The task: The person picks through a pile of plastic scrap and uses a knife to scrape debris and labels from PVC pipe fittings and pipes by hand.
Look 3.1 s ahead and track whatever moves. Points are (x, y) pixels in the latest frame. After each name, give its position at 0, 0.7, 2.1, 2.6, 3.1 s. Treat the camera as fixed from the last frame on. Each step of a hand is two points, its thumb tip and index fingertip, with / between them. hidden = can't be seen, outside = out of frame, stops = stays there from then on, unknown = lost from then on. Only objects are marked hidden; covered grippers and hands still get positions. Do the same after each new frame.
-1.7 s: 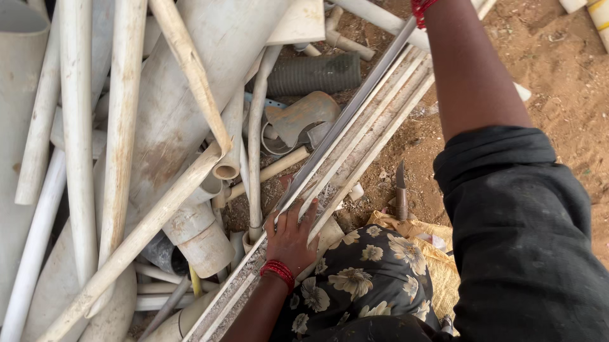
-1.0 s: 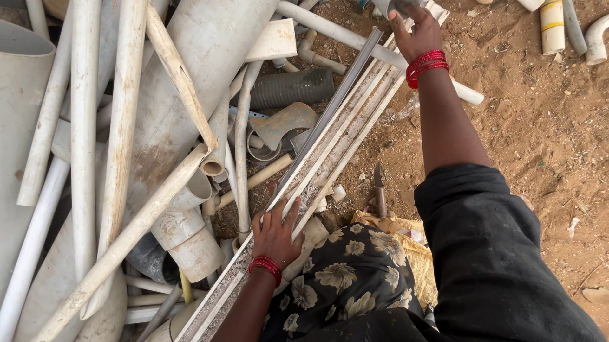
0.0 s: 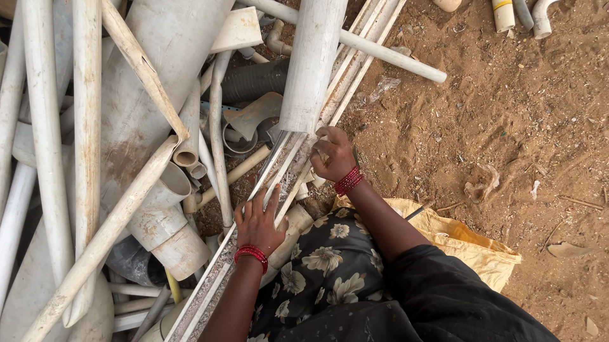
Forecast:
wide white PVC pipe with broken end: (313, 59) (335, 39) outside stops
left hand: (284, 219)/(276, 185) (289, 220)/(281, 183) (286, 217)/(281, 184) (290, 214)/(285, 179) (291, 203)/(289, 168)
right hand: (317, 147)/(316, 144) (321, 81)/(356, 28) unknown

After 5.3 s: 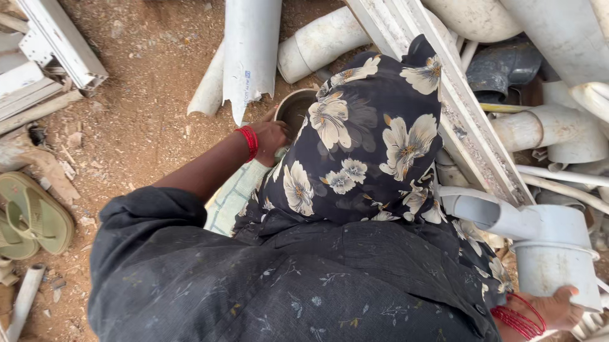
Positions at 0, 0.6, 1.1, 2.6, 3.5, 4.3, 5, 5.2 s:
grey PVC trap fitting with broken branch: (542, 242) outside (569, 179) (562, 107) (541, 129) outside (540, 178) (498, 150)
left hand: (279, 154)/(291, 144) (305, 71)/(316, 42) (339, 47)/outside (470, 174)/(490, 138) (449, 212)/(455, 192) (350, 47)/(336, 30) (534, 167)/(584, 94) (513, 128)/(561, 71)
right hand: outside outside outside (527, 178)/(573, 175) (517, 150)/(523, 161) (558, 235)/(563, 237) (528, 219)/(531, 201) (536, 232)/(563, 237)

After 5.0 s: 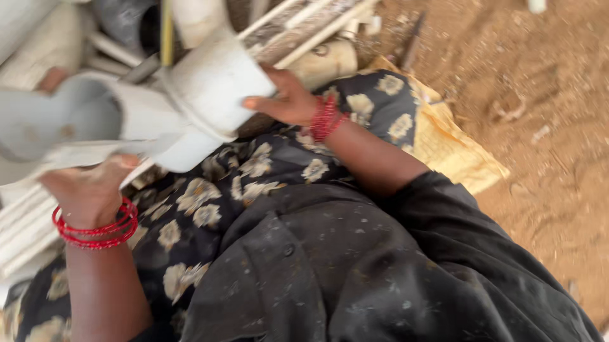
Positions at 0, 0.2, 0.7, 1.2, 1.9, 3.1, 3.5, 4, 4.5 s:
grey PVC trap fitting with broken branch: (176, 114) (180, 111) (165, 114) (147, 104) (128, 124) (165, 88) (166, 88) (157, 90) (172, 78)
knife with curved blade: (414, 43) (414, 43) (414, 43) (409, 6) outside (263, 16) (227, 35) (232, 29) (195, 19)
left hand: (135, 155)/(51, 107) (123, 136)/(42, 113) (159, 133)/(110, 111) (188, 125)/(126, 91) (201, 148)/(42, 116) (158, 78)/(96, 59) (163, 79)/(98, 62) (148, 81)/(91, 63) (149, 323)/(160, 321)
right hand: (247, 104)/(240, 82) (293, 61)/(302, 30) (391, 47)/(415, 39) (429, 4)/outside (386, 22)/(376, 17) (232, 18)/outside (259, 54)/(263, 46) (242, 65)/(248, 44) (200, 48)/(200, 12)

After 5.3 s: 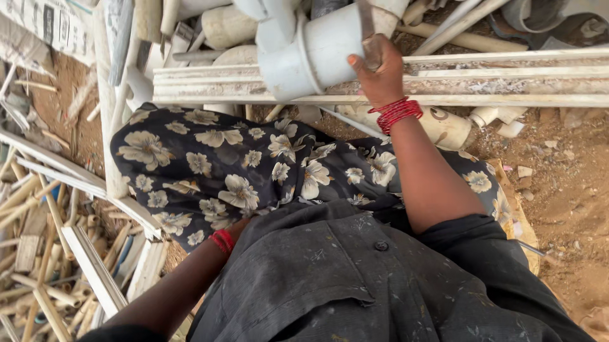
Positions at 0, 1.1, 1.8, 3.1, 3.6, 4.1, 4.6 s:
grey PVC trap fitting with broken branch: (303, 49) (298, 74) (297, 65) (290, 58) (290, 59) (287, 57) (281, 50)
knife with curved blade: (368, 36) (387, 52) (408, 43) (334, 62) (334, 63) (340, 58) (314, 74)
left hand: (257, 226)/(257, 220) (262, 180)/(264, 181) (289, 51)/(262, 24) (292, 72)/(276, 43) stops
right hand: (347, 54)/(363, 52) (357, 78)/(367, 60) (377, 60)/(397, 52) (332, 80)/(337, 52) (338, 79)/(342, 52) (335, 75)/(340, 47) (323, 90)/(324, 62)

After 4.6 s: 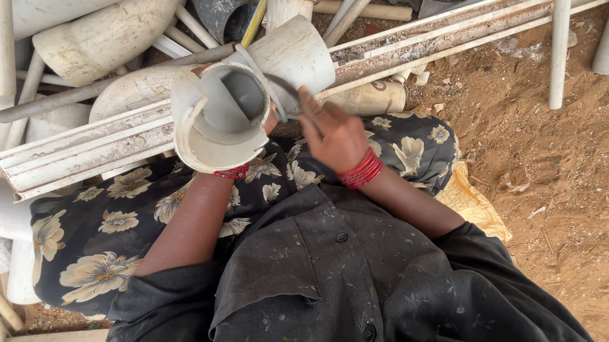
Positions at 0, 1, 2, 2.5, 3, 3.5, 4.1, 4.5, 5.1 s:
grey PVC trap fitting with broken branch: (252, 81) (263, 90) (280, 93) (281, 97) (287, 99) (285, 94) (272, 87) (251, 60) (251, 58)
knife with curved blade: (295, 97) (315, 75) (309, 87) (335, 68) (308, 92) (331, 65) (336, 71) (311, 63) (313, 48)
left hand: (269, 103)/(248, 78) (272, 157)/(273, 111) (266, 73)/(249, 55) (267, 79)/(251, 54) (277, 91)/(252, 45) (283, 102)/(253, 47) (263, 105)/(188, 41) (242, 92)/(197, 35) (244, 94)/(199, 34)
right hand: (308, 111)/(307, 82) (319, 98)/(323, 65) (320, 106)/(322, 75) (328, 87)/(331, 56) (323, 107)/(322, 74) (330, 86)/(331, 54) (330, 85)/(339, 56) (312, 90)/(317, 59) (308, 65)/(309, 40)

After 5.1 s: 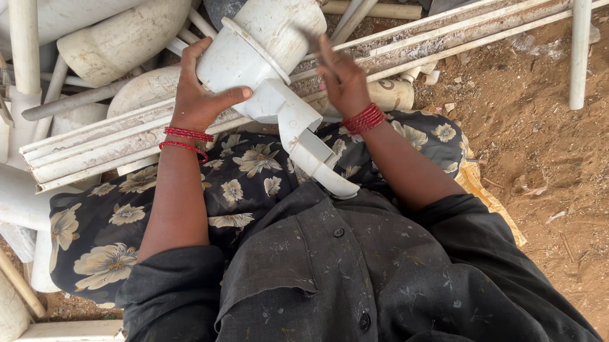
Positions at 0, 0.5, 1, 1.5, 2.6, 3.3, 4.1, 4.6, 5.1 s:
grey PVC trap fitting with broken branch: (259, 62) (258, 61) (262, 66) (263, 68) (283, 105) (282, 102) (282, 105) (281, 97) (282, 99)
knife with curved blade: (319, 52) (335, 39) (303, 70) (347, 23) (346, 97) (323, 47) (282, 78) (287, 45) (292, 71)
left hand: (251, 96)/(211, 40) (259, 101)/(212, 41) (263, 106)/(218, 40) (264, 114)/(221, 47) (305, 128)/(227, 80) (303, 129)/(224, 76) (302, 129)/(224, 77) (303, 126)/(223, 84) (303, 126)/(224, 82)
right hand: (314, 69)/(315, 45) (333, 60)/(335, 29) (315, 74)/(310, 40) (343, 44)/(350, 11) (357, 81)/(350, 61) (327, 64)/(325, 37) (301, 87)/(272, 68) (298, 61)/(280, 39) (316, 86)/(295, 65)

